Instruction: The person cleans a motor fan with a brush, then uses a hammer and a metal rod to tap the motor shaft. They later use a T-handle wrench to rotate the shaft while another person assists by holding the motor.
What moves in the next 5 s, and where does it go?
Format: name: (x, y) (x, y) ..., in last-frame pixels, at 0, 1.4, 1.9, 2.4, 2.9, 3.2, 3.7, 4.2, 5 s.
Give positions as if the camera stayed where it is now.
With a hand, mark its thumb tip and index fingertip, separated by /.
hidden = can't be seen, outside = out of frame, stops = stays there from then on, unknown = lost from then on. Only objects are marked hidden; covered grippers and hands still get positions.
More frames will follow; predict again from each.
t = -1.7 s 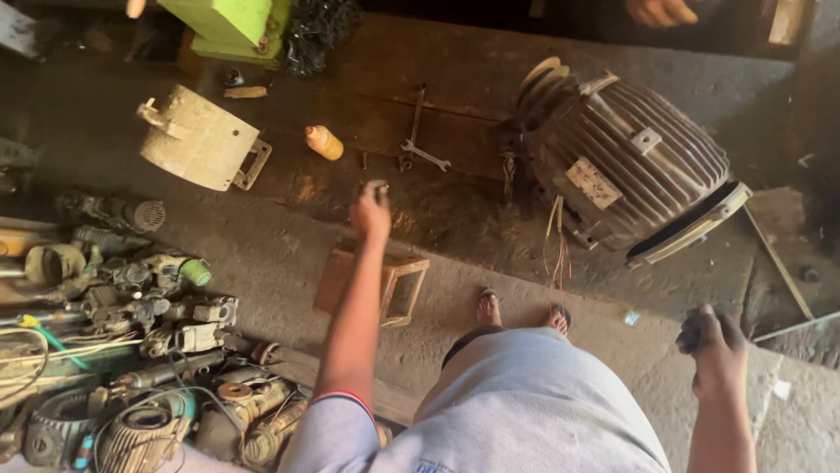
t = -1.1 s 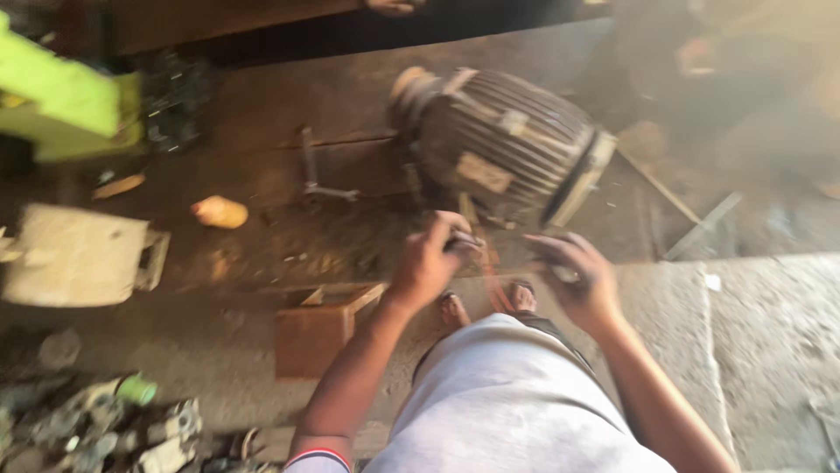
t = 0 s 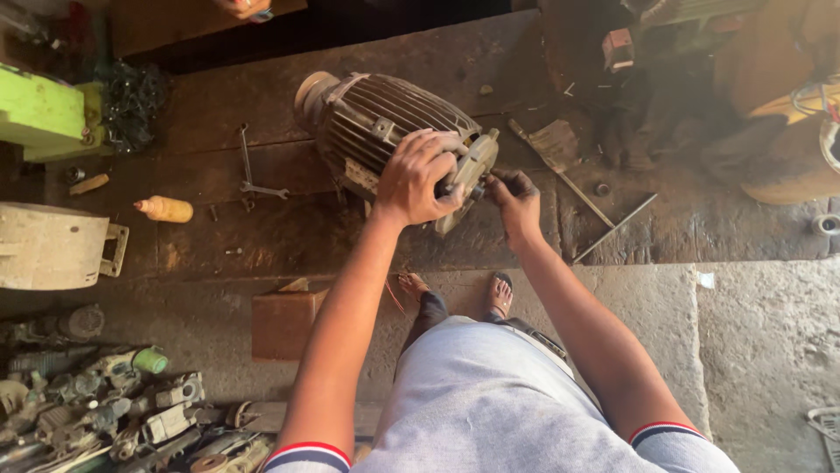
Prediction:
round metal motor end cover: (469, 179) (471, 176) (469, 178) (467, 176) (468, 178) (471, 178) (456, 184) (464, 194) (451, 198)
left hand: (463, 183)/(449, 169) (451, 192)/(444, 174) (452, 192)/(445, 173) (453, 189)/(445, 173) (454, 190)/(447, 171) (453, 191)/(446, 173) (459, 211)/(448, 161) (458, 188)/(447, 160) (463, 199)/(447, 149)
right hand: (491, 182)/(490, 177) (499, 172)/(490, 180) (495, 171)/(495, 166) (487, 178)/(487, 173) (489, 177)/(490, 177) (495, 162)/(488, 179) (463, 228)/(498, 171) (455, 231)/(493, 164) (528, 247)/(543, 214)

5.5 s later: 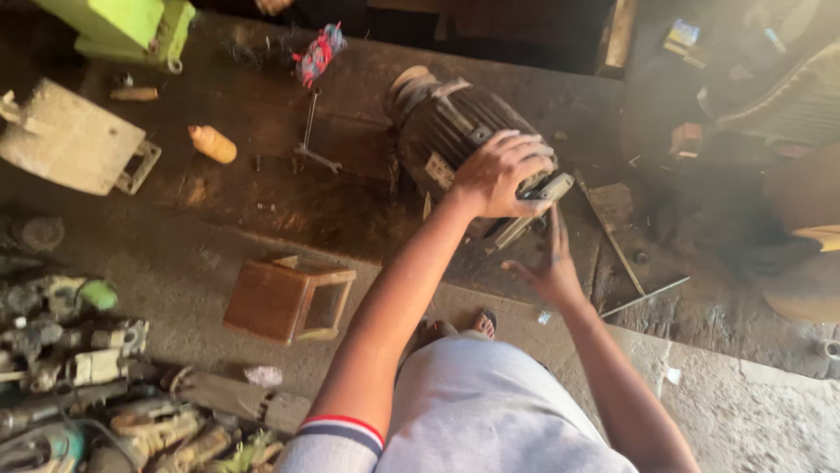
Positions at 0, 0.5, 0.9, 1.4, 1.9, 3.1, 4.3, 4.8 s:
left hand: (552, 211)/(547, 170) (542, 199)/(541, 164) (538, 200)/(540, 165) (534, 201)/(545, 164) (540, 205)/(542, 164) (535, 202)/(532, 170) (546, 195)/(541, 171) (548, 186)/(546, 159)
right hand: (506, 269)/(557, 208) (553, 264)/(559, 257) (640, 265)/(648, 252) (546, 235)/(550, 228) (514, 228)/(526, 211) (534, 234)/(519, 248) (549, 309)/(547, 311) (531, 329)/(531, 332)

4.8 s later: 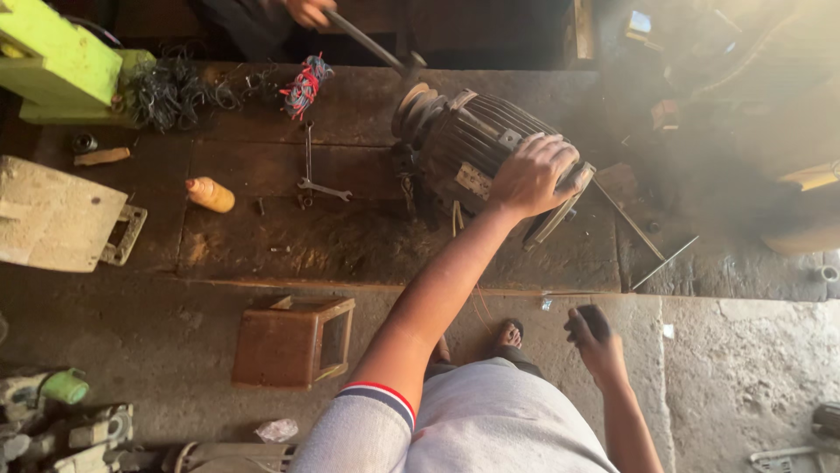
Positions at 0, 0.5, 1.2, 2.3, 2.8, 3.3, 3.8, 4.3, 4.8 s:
round metal motor end cover: (562, 206) (563, 203) (547, 201) (544, 199) (544, 203) (537, 202) (530, 202) (523, 203) (533, 202)
metal-handled hammer: (371, 46) (371, 46) (522, 109) hidden (662, 272) (578, 301) (515, 282) (505, 281) (510, 304)
left hand: (582, 176)/(572, 153) (584, 176)/(578, 152) (567, 193)/(558, 173) (561, 188)/(556, 169) (555, 194)/(567, 174) (549, 196)/(550, 180) (543, 194)/(546, 180) (537, 193)/(537, 176) (541, 196)/(542, 181)
right hand: (572, 313)/(569, 317) (589, 317)/(587, 317) (572, 149)/(572, 137) (592, 137)/(572, 120) (649, 241)/(640, 237) (559, 304)/(566, 289) (517, 272)/(497, 277) (520, 279)/(508, 281) (524, 288)/(525, 288)

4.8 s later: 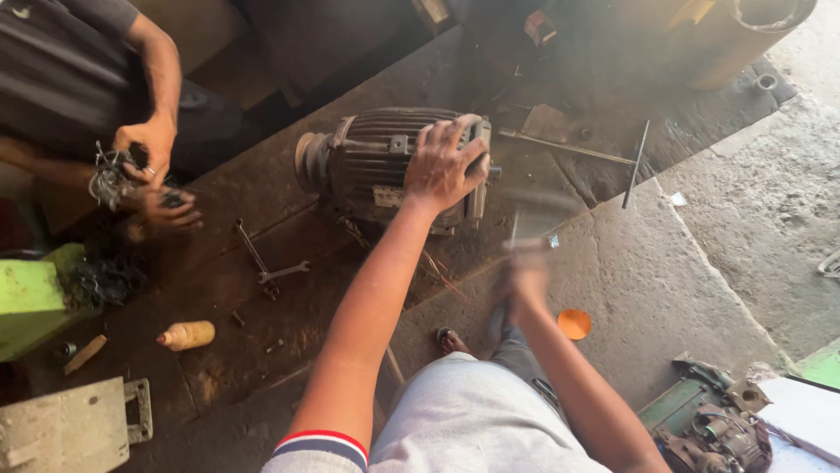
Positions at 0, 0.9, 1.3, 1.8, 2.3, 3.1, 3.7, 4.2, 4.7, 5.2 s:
metal-handled hammer: (517, 269) (514, 231) (620, 204) (594, 223) (550, 232) (673, 214) (652, 198) (598, 215) (549, 212) (527, 214)
left hand: (485, 160)/(478, 147) (479, 160)/(472, 132) (476, 159)/(466, 132) stops
right hand: (525, 243)/(527, 242) (520, 205)/(511, 215) (618, 198)/(603, 205) (589, 225)/(582, 229) (550, 233)/(543, 240) (650, 213)/(652, 215) (633, 201)/(635, 202) (586, 224)/(590, 221) (542, 224)/(540, 222) (510, 230)/(507, 223)

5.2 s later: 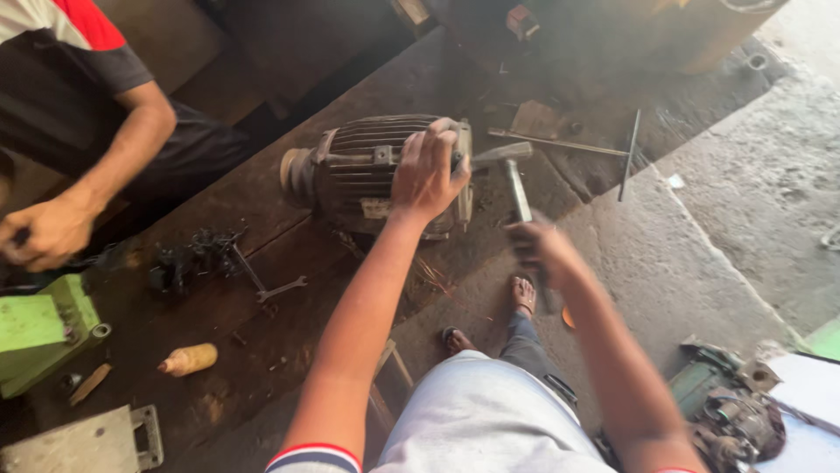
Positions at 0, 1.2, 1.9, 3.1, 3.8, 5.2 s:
round metal motor end cover: (463, 172) (457, 175) (481, 174) (490, 174) (484, 161) (484, 161)
metal-handled hammer: (524, 214) (505, 246) (566, 182) (565, 179) (563, 183) (563, 170)
small metal bolts: (269, 310) (269, 310) (269, 310) (269, 310) (269, 310) (300, 290)
left hand: (465, 153)/(453, 137) (461, 158)/(455, 142) (499, 165)/(471, 129) (495, 149)/(477, 142) (332, 337)/(323, 333) (310, 287)/(282, 279)
right hand: (507, 232)/(504, 224) (498, 260)/(497, 256) (575, 207)/(573, 182) (572, 202)/(567, 175) (580, 199)/(575, 176) (578, 234)/(582, 220)

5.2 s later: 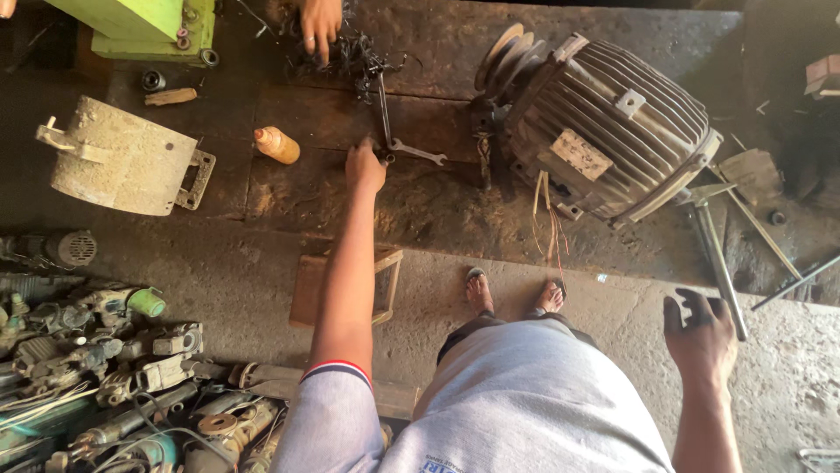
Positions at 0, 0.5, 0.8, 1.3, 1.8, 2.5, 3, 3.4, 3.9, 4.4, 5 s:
small metal bolts: (382, 158) (375, 167) (493, 199) (648, 251) (721, 251) (713, 268) (624, 270) (638, 224) hidden hidden hidden
left hand: (385, 161)/(368, 134) (368, 157)/(377, 148) (453, 159)/(511, 161) (583, 178)/(675, 207) (647, 185)/(726, 198) (657, 217)/(711, 225) (616, 239)/(617, 249) (653, 215)/(645, 209) (690, 184)/(706, 155) (691, 179)/(705, 152) (703, 172)/(706, 128)
right hand: (668, 302)/(679, 294) (683, 293)/(692, 285) (682, 268)/(687, 251) (654, 262)/(662, 230) (726, 250)/(724, 226) (726, 280)/(716, 264) (697, 186)/(709, 179) (697, 189)/(704, 183) (703, 190)/(716, 176) (704, 185)/(709, 176) (723, 176)/(706, 185)

